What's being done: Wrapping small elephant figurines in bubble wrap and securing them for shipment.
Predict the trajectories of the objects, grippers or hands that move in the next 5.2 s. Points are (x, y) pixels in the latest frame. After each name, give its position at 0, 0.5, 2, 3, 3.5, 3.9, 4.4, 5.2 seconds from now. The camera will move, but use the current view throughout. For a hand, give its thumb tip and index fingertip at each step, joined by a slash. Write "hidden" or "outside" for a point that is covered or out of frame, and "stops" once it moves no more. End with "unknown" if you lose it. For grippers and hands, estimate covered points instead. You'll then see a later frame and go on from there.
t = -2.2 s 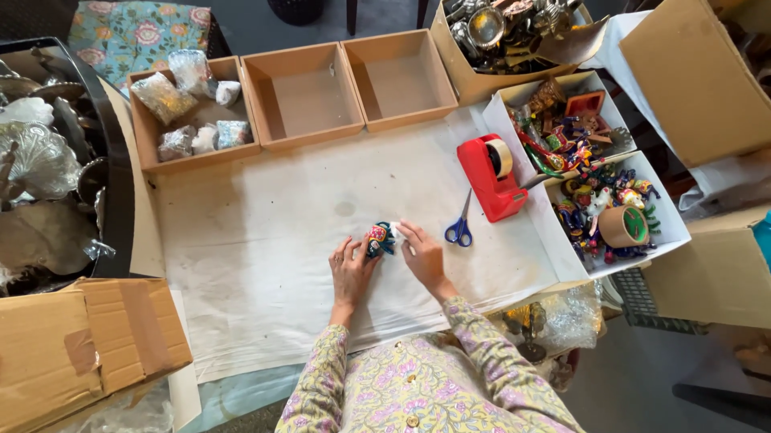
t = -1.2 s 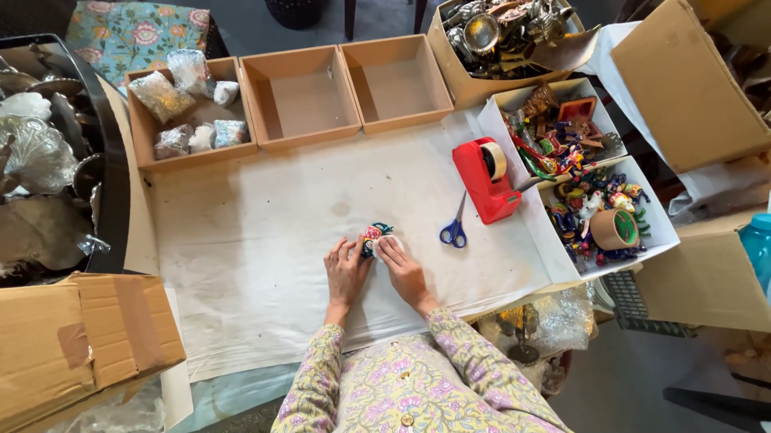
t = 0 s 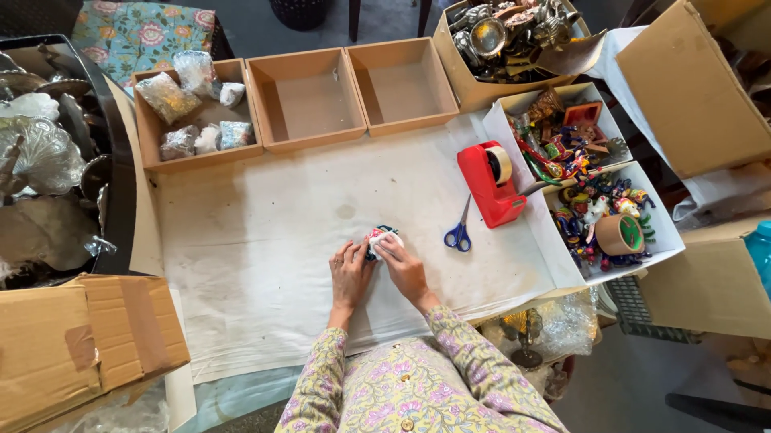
small white wiping cloth: (382, 242) (384, 231) (388, 249) (380, 236) (411, 243) (394, 235) (388, 236) (406, 242)
right hand: (387, 257)/(376, 246) (395, 244)/(386, 230) (392, 259)/(384, 249) (381, 249)/(377, 234) (402, 242)/(406, 241) (399, 243)/(397, 229) (393, 249)/(384, 235) (407, 256)/(399, 241)

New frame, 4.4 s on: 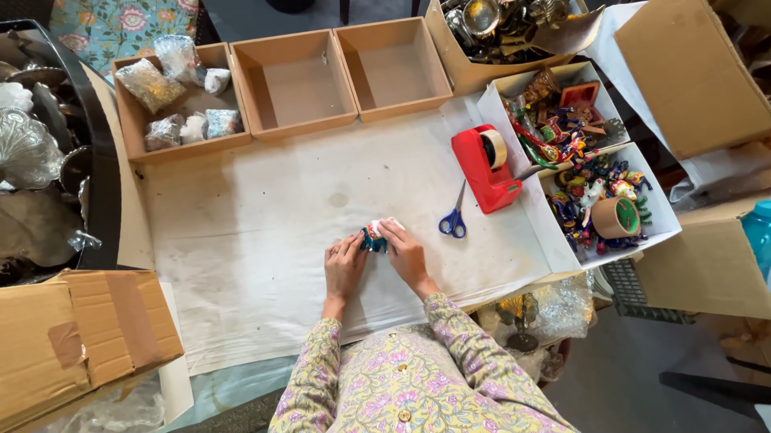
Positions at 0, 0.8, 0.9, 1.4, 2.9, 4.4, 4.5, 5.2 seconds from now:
teal painted elephant figurine: (373, 239) (379, 237) (380, 237) (378, 237) (372, 239) (375, 224) (368, 223) (365, 244)
small white wiping cloth: (383, 225) (401, 231) (401, 231) (399, 231) (384, 228) stops
right hand: (389, 238)/(379, 225) (403, 244)/(395, 229) (405, 242)/(396, 228) (400, 242)/(394, 229) (371, 237)/(384, 224) (387, 243)/(379, 228) (383, 241)/(375, 226) (377, 239)/(377, 231)

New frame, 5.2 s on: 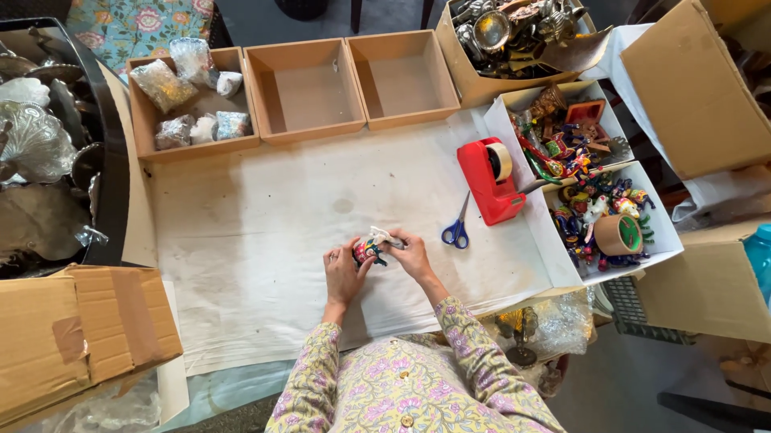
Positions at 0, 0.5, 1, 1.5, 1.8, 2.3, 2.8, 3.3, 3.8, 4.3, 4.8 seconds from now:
small white wiping cloth: (382, 236) (387, 240) (395, 233) (400, 225) (392, 237) (384, 237) (381, 235) (379, 231) (394, 236) (394, 240) (391, 243)
right hand: (379, 245)/(380, 237) (386, 245)/(393, 236) (399, 241)/(397, 229) (403, 235)/(399, 225) (398, 247)/(390, 233) (396, 248)/(387, 234) (393, 247)/(384, 232) (390, 241)/(382, 228) (403, 243)/(395, 232) (405, 249)/(395, 238) (397, 254)/(390, 245)

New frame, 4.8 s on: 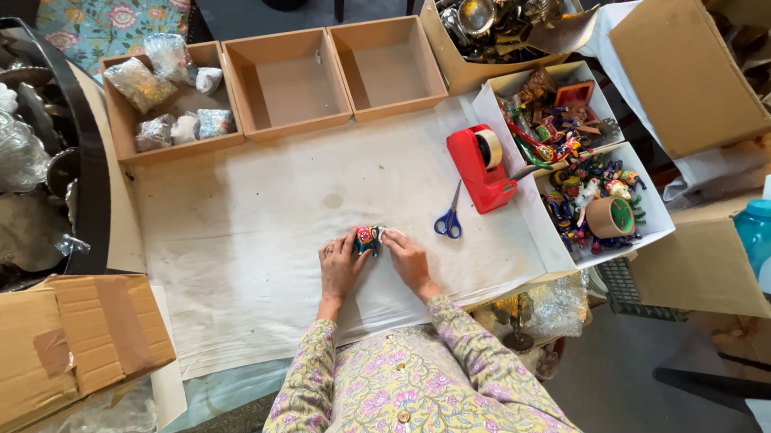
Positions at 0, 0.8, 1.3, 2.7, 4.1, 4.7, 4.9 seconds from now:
small white wiping cloth: (384, 233) (390, 216) (374, 236) (361, 239) (379, 227) (361, 229) (370, 238)
right hand: (390, 244)/(383, 235) (400, 226)/(395, 214) (387, 240)/(375, 229) (369, 242)/(361, 238) (389, 238)/(377, 223) (378, 247)/(357, 230) (387, 252)/(365, 240)

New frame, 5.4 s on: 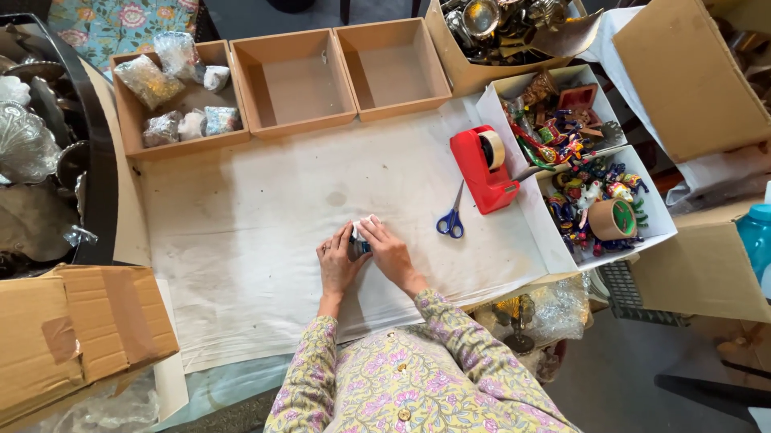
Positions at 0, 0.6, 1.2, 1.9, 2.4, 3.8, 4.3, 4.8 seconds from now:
small white wiping cloth: (361, 226) (388, 220) (383, 225) (380, 244) (384, 237) (376, 223) (376, 220) (371, 226)
right hand: (377, 245)/(362, 225) (392, 234)/(386, 226) (393, 232)/(388, 222) (384, 250)/(378, 234) (377, 244)/(376, 228) (385, 231)/(381, 221) (387, 230)/(378, 216) (379, 226)/(371, 218)

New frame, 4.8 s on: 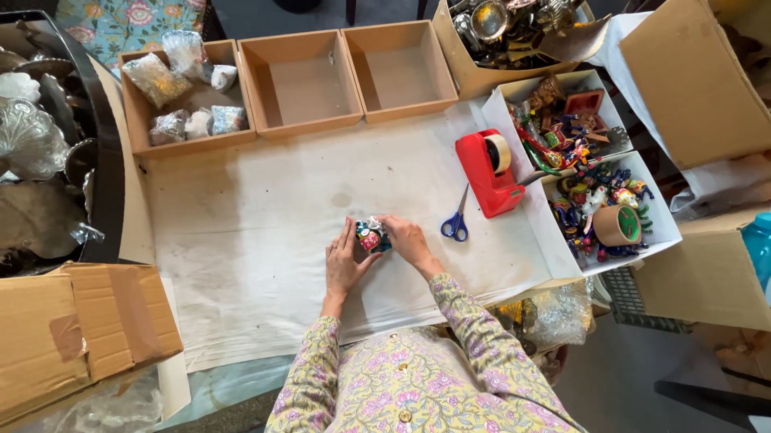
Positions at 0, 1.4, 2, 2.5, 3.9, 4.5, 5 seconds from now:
small white wiping cloth: (375, 224) (393, 217) (378, 230) (379, 241) (384, 229) (380, 226) (362, 213)
left hand: (381, 256)/(352, 219) (370, 246)/(355, 220) (368, 246)/(354, 221) stops
right hand: (383, 225)/(375, 216) (401, 233)/(391, 223) (387, 239)/(378, 229) (385, 245)/(377, 235) (394, 242)/(382, 226) (388, 239)/(377, 224) (377, 227)/(366, 212)

